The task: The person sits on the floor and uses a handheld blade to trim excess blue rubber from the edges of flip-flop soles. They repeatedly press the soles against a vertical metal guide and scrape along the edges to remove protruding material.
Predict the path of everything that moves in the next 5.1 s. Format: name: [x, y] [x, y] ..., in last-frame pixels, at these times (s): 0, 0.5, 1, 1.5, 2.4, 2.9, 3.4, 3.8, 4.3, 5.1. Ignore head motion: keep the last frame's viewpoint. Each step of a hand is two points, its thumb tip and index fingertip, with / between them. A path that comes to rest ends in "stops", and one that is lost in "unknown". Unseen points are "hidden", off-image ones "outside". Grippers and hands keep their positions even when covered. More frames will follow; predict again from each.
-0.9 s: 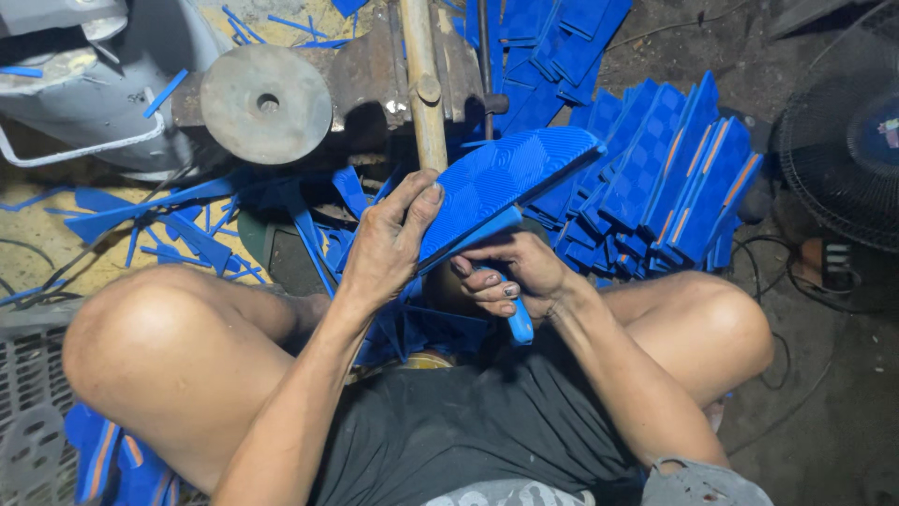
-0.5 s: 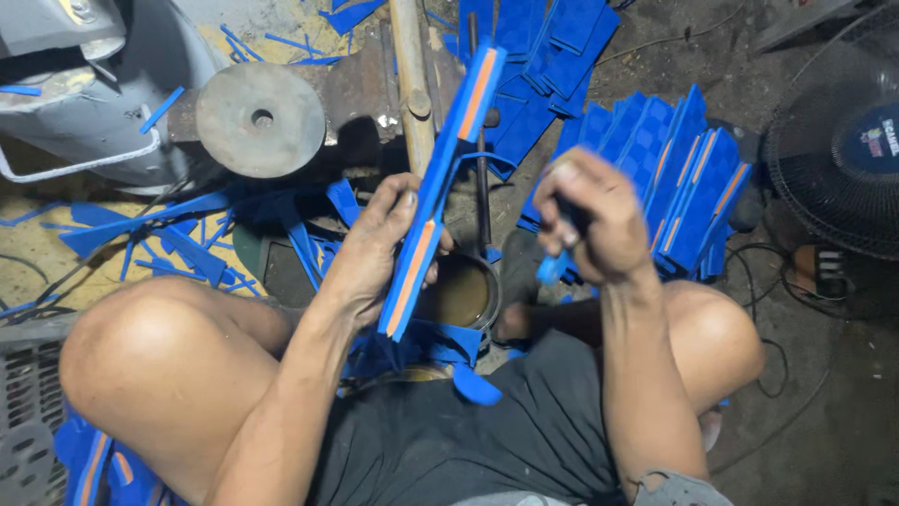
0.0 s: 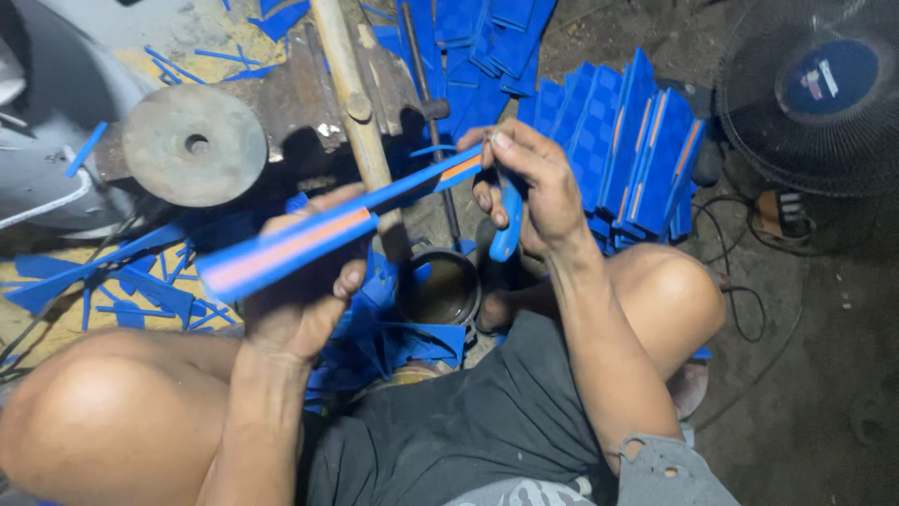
blue rubber sole with orange stripe: [358, 218] [349, 182] [380, 210] [383, 209] [388, 208] [393, 186] [407, 178] [430, 183] [444, 181] [352, 204]
blue-handled knife: [507, 214] [471, 278] [432, 186] [422, 184] [424, 236] [426, 265] [447, 295] [466, 309] [473, 317] [475, 204]
left hand: [307, 209]/[352, 197] [306, 183]/[331, 167] [350, 220]/[371, 218] [354, 217]/[378, 210] [351, 219]/[370, 211] [350, 203]/[382, 207] [355, 204]/[386, 208] [368, 206]/[392, 206] [376, 209]/[395, 203] [320, 169]/[349, 179]
right hand: [507, 135]/[495, 161] [452, 219]/[441, 235] [407, 185]/[411, 183] [404, 184]/[407, 183] [394, 194]/[384, 184] [398, 216]/[385, 227] [407, 245]/[402, 265] [417, 267]/[424, 286] [423, 272]/[428, 295] [443, 195]/[451, 182]

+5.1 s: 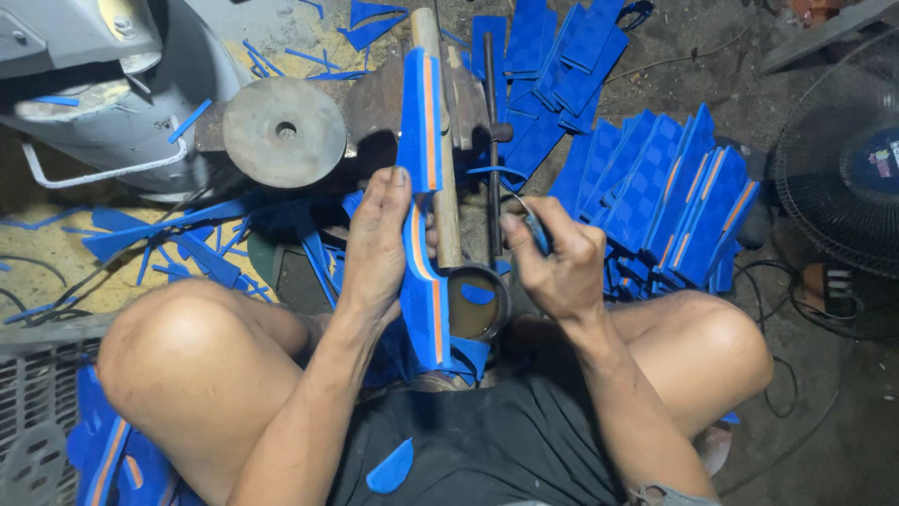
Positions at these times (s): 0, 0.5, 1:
blue rubber sole with orange stripe: [423, 211] [427, 261] [433, 270]
blue-handled knife: [535, 229] [558, 187] [550, 197]
left hand: [402, 174]/[423, 187] [427, 208]/[458, 203] [426, 207]/[469, 206]
right hand: [507, 217]/[515, 206] [515, 182]/[520, 149] [539, 170]/[526, 159]

